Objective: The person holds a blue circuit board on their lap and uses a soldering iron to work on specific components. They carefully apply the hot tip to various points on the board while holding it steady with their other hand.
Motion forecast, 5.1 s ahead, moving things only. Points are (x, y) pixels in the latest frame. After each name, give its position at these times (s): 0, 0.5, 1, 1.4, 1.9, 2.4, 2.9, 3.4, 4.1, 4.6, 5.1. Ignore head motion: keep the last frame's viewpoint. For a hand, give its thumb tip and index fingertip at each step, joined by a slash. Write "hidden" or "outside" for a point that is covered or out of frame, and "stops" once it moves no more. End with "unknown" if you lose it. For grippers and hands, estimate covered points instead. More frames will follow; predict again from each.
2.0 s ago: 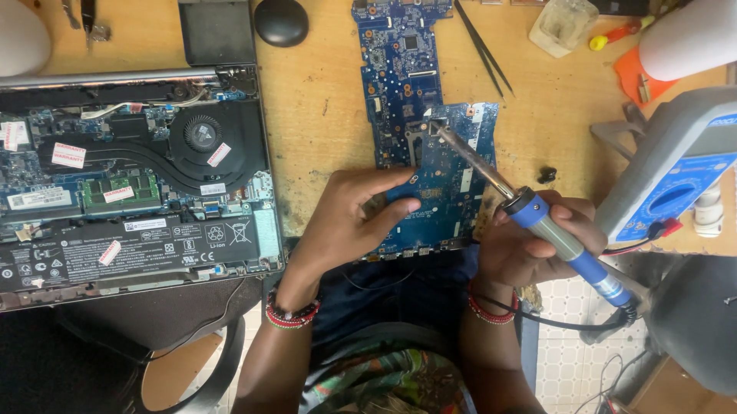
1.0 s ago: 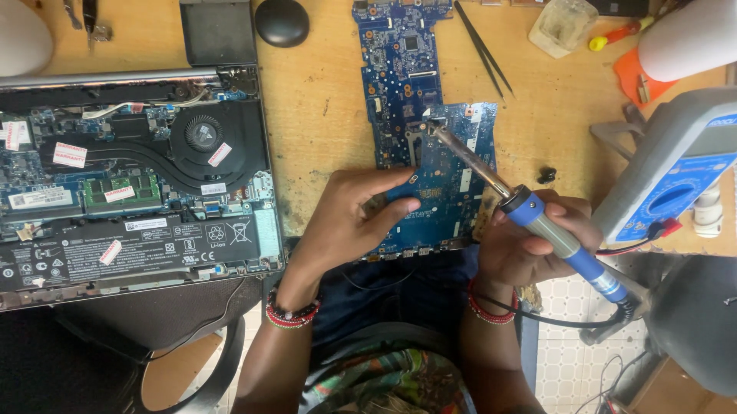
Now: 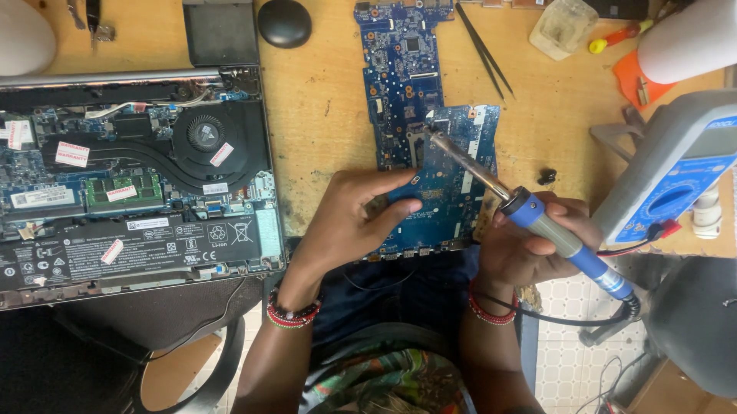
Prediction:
left hand: (413, 199)/(428, 163) (421, 207)/(420, 173) stops

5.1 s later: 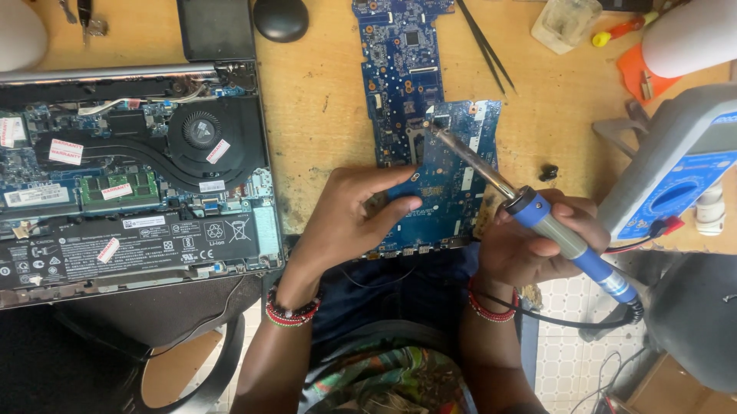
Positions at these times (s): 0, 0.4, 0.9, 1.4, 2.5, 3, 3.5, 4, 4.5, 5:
blue and grey soldering iron: (536, 215) (543, 215) (536, 215) (535, 214) (535, 217) (544, 216) (544, 218) (540, 217) (564, 218) (553, 213)
right hand: (552, 251)/(567, 214) (557, 250)/(571, 215) (551, 248)/(564, 213) (550, 250)/(564, 214) (553, 251)/(566, 216) (563, 253)/(574, 219) (562, 256)/(574, 219) (559, 253)/(569, 217) (583, 259)/(595, 219) (570, 253)/(583, 214)

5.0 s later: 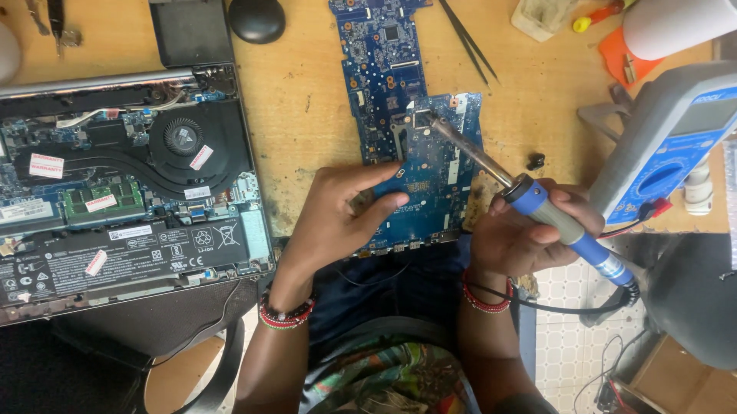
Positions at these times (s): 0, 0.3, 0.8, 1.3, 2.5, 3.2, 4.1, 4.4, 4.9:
blue and grey soldering iron: (536, 202) (533, 204) (536, 205) (535, 203) (526, 207) (524, 212) (530, 214) stops
right hand: (554, 242)/(566, 202) (552, 243)/(560, 204) (553, 243)/(563, 205) (555, 242)/(566, 205) (542, 244)/(555, 205) (536, 247)/(552, 213) (545, 248)/(557, 213) stops

